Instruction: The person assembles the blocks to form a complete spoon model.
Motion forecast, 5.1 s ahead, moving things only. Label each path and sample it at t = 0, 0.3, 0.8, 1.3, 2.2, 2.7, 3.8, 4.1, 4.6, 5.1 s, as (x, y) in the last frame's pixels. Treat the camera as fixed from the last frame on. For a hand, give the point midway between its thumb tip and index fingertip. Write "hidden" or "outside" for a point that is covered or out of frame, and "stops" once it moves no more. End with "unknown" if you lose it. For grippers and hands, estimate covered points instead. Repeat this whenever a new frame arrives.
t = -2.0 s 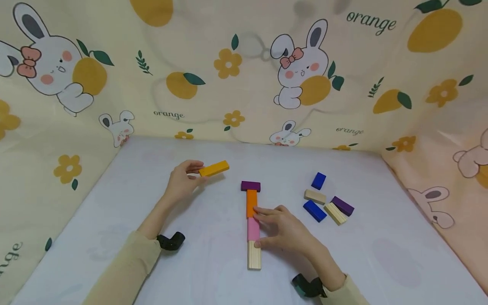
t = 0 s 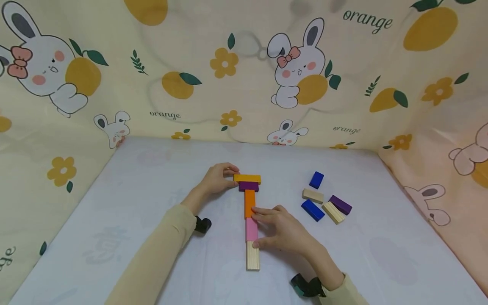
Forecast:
left hand: (243, 177) (243, 176) (243, 176) (243, 176) (247, 192) (257, 216) (257, 221) unknown
right hand: (256, 229) (255, 229) (255, 229) (255, 229) (256, 229) (256, 229) (301, 203) (320, 207) (317, 210) (317, 212)

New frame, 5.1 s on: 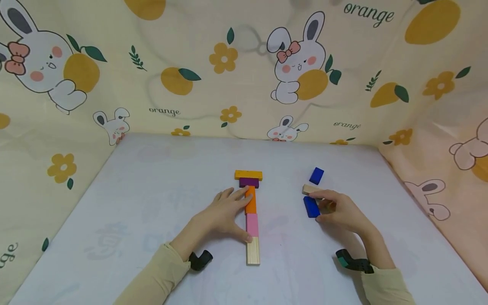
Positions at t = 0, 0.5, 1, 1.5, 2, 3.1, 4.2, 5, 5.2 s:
blue block: (312, 207) (311, 207) (311, 207) (310, 207) (290, 182) (251, 163) (236, 165) stops
right hand: (317, 208) (318, 207) (316, 207) (315, 206) (294, 181) (257, 159) (243, 161) (261, 155) (277, 160)

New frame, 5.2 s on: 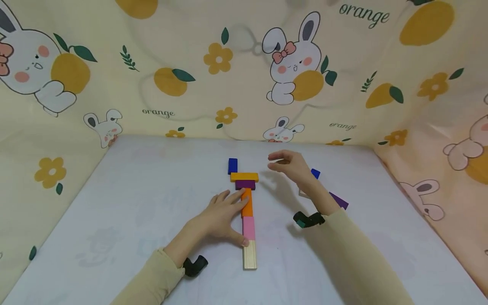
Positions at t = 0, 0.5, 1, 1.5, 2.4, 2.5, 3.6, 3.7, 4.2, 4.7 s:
striped natural wood block: (329, 209) (329, 209) (327, 209) (328, 209) (326, 211) (327, 211) (323, 202) (315, 194) (269, 161) (259, 163)
right hand: (273, 162) (323, 187) (334, 206) (332, 210) (331, 212) (331, 212) (326, 202) (319, 194) (273, 161) (264, 163)

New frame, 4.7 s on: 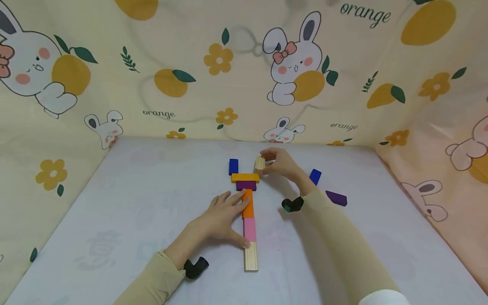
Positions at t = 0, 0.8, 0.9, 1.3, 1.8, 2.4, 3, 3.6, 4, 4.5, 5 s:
right hand: (264, 163) (264, 164) (263, 164) (263, 164) (267, 162) (287, 171) (322, 190) (322, 195) (323, 197) stops

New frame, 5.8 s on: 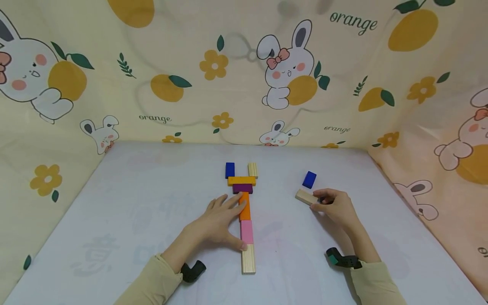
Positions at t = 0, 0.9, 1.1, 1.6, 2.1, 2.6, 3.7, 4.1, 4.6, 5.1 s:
plain natural wood block: (307, 197) (294, 189) (273, 176) (244, 170) (243, 171) stops
right hand: (317, 200) (303, 191) (283, 177) (255, 168) (252, 169) (250, 170) (250, 172) (249, 172) (260, 171) (326, 179)

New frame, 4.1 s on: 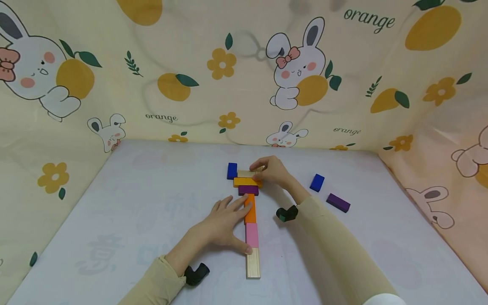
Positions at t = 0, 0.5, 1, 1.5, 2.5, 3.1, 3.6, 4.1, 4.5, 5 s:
purple block: (339, 202) (339, 202) (339, 202) (339, 202) (338, 202) (338, 202) (339, 203) (338, 200) (335, 199) (323, 199)
right hand: (256, 173) (266, 173) (335, 182) (349, 196) (348, 202) (347, 205) (347, 204) (347, 201) (345, 201) (332, 200)

